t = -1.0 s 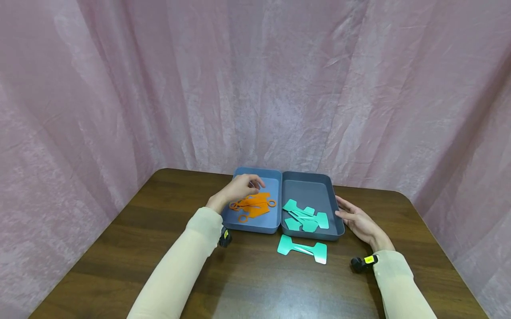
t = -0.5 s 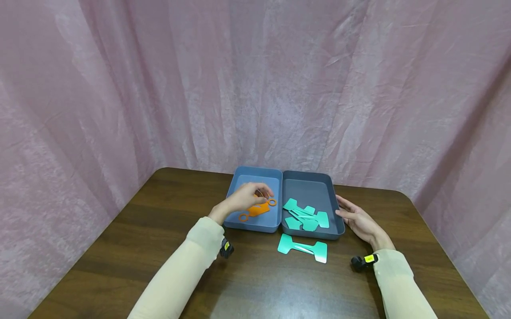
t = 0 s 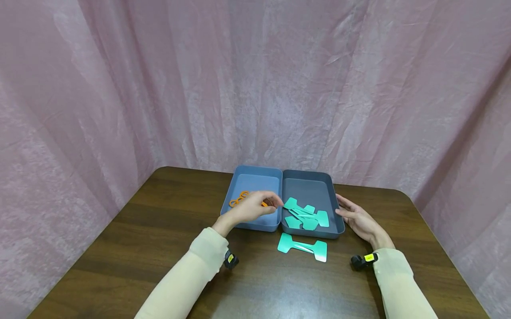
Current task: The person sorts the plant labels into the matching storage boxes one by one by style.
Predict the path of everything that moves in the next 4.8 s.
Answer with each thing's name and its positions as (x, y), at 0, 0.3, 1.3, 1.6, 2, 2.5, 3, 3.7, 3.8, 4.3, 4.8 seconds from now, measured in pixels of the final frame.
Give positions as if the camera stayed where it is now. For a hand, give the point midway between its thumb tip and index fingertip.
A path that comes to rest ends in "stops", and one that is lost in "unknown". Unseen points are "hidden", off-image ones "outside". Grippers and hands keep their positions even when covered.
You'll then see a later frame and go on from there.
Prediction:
green T-shaped plant label: (288, 244) (288, 244) (287, 247) (281, 258) (280, 258) (281, 257) (285, 237) (291, 211) (292, 209) (300, 201) (299, 213)
left hand: (277, 209) (282, 220) (282, 251) (281, 254) (278, 263) (276, 260) (285, 238) (288, 210) (290, 205) (298, 197) (302, 193)

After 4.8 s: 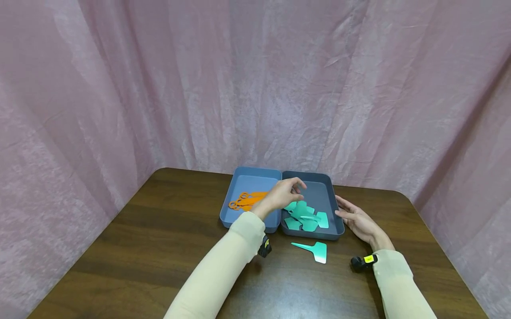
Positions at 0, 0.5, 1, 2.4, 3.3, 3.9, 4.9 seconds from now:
green T-shaped plant label: (317, 252) (317, 252) (317, 252) (318, 254) (311, 261) (308, 258) (312, 218)
left hand: (302, 194) (304, 199) (307, 214) (315, 257) (310, 265) (309, 253) (313, 210)

